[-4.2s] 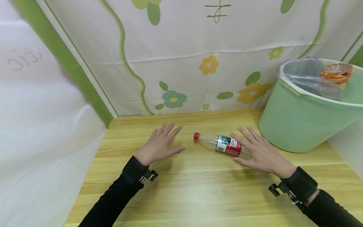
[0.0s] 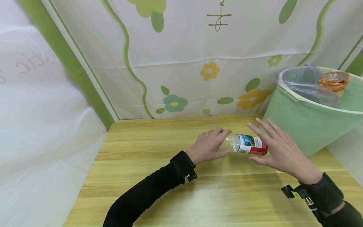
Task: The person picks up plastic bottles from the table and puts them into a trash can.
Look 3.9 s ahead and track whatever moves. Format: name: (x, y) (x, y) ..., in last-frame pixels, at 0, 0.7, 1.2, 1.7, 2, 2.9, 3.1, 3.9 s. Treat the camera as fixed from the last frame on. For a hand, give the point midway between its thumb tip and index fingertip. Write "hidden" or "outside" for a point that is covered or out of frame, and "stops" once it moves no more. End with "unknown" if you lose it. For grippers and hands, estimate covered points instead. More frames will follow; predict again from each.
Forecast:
clear plastic bottle with red cap: (244, 144) (247, 147) (246, 149) (245, 151) (245, 152) (242, 157) (241, 159) hidden
left hand: (231, 143) (237, 147) (236, 149) (226, 149) (210, 146) (163, 152) (160, 152) unknown
right hand: (251, 144) (252, 149) (251, 150) (251, 153) (251, 154) (249, 159) (247, 161) unknown

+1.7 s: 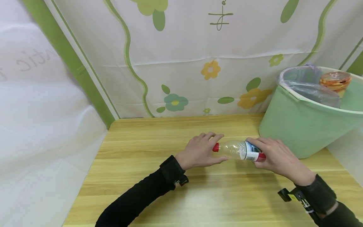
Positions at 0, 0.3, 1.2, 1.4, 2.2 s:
clear plastic bottle with red cap: (246, 151) (245, 151) (243, 156) (241, 159) hidden
left hand: (226, 148) (211, 145) (163, 151) (161, 151) unknown
right hand: (252, 153) (252, 153) (249, 158) (247, 161) unknown

